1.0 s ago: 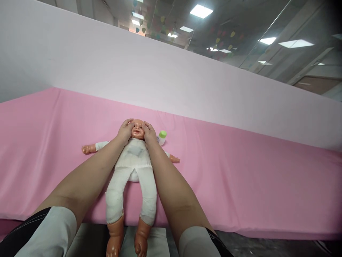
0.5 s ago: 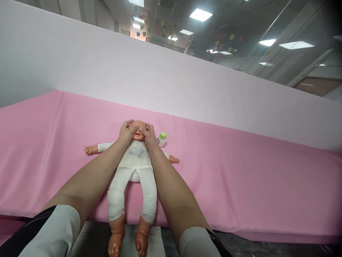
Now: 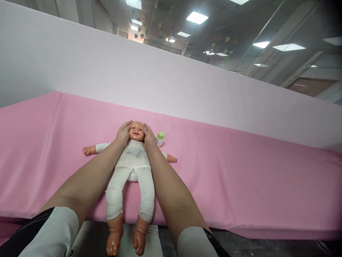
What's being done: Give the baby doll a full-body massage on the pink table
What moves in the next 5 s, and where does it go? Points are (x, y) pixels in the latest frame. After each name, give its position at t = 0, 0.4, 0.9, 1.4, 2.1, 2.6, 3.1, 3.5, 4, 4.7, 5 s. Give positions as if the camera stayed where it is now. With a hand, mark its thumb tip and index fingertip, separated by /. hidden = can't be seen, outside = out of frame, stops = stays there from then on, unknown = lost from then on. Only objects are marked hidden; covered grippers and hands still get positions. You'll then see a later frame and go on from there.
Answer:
right hand: (143, 127)/(144, 124) (139, 128)/(143, 124) (143, 128)/(144, 124) (141, 126)/(144, 125) (140, 126)/(144, 125) (141, 128)/(143, 125) (143, 127)/(143, 125) (139, 128)/(143, 123) (144, 128)/(143, 125) (135, 137)/(143, 129) (137, 135)/(143, 130)

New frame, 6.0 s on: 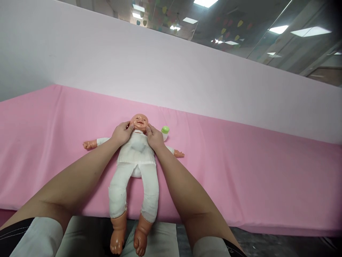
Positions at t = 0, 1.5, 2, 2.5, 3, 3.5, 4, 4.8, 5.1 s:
left hand: (134, 124)/(135, 127) (136, 126)/(135, 126) (139, 129)/(135, 125) (134, 123)/(135, 127) (137, 127)/(135, 125) (140, 130)/(135, 124) (131, 123)/(132, 124) (161, 119)/(162, 127) (153, 117)/(159, 124)
right hand: (146, 126)/(146, 124) (146, 127)/(146, 126) (140, 130)/(147, 128) (148, 126)/(147, 128) (144, 128)/(146, 126) (140, 130)/(147, 128) (151, 128)/(148, 127) (164, 136)/(162, 125) (164, 135)/(163, 125)

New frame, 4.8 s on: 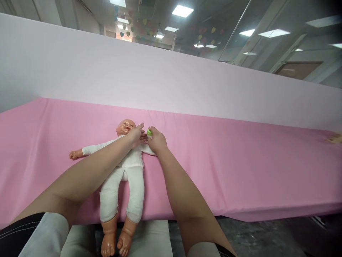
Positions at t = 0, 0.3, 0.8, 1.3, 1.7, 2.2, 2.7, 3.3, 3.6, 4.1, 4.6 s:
left hand: (145, 122)/(147, 129) (136, 121)/(143, 127) (101, 123)/(123, 126) (110, 128)/(132, 132) (95, 123)/(118, 125) (110, 127)/(131, 132) (108, 128)/(130, 131) (121, 146)/(123, 142) (118, 147)/(122, 142) (122, 152)/(124, 144) (125, 171)/(135, 153)
right hand: (151, 138)/(148, 128) (150, 137)/(149, 127) (105, 168)/(108, 142) (103, 176)/(107, 141) (107, 173)/(106, 149) (106, 168)/(111, 138) (99, 191)/(100, 147) (127, 172)/(119, 160) (115, 204)/(105, 179) (137, 150)/(133, 142) (143, 154)/(134, 142)

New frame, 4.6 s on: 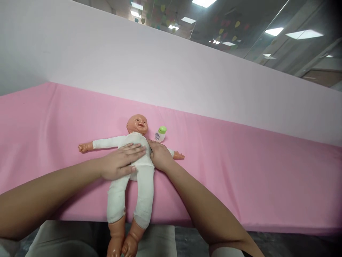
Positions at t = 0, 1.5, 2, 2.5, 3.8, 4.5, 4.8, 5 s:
left hand: (136, 170)/(148, 152) (139, 193)/(156, 169) (131, 143)/(132, 133) (132, 143)/(134, 134) (132, 142)/(134, 134) (109, 144)/(115, 137) unknown
right hand: (153, 153)/(144, 139) (152, 148)/(146, 142) (141, 164)/(133, 153) (136, 161)/(132, 144) (128, 187)/(119, 172) (159, 151)/(155, 144) (171, 155)/(172, 145) (174, 154)/(176, 147)

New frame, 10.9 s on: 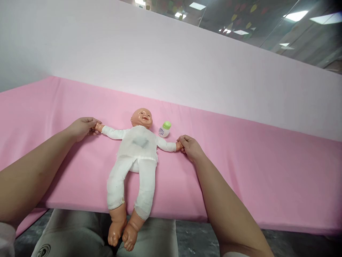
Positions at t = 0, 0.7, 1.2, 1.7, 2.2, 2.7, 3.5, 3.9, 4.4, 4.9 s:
left hand: (100, 124)/(100, 124) (119, 132)/(117, 121) (118, 130)/(116, 125) (117, 130)/(115, 122) (122, 136)/(124, 127) (109, 125)/(105, 118) (109, 127)/(104, 121) (110, 125)/(106, 120) (126, 147)/(130, 140) (108, 127)/(104, 125)
right hand: (178, 137)/(179, 141) (167, 142)/(172, 135) (169, 139)/(174, 128) (170, 139)/(177, 128) (160, 146)/(161, 134) (173, 139)/(183, 128) (175, 135)/(180, 127) (174, 138)/(180, 131) (157, 151)/(151, 147) (175, 139)/(182, 132)

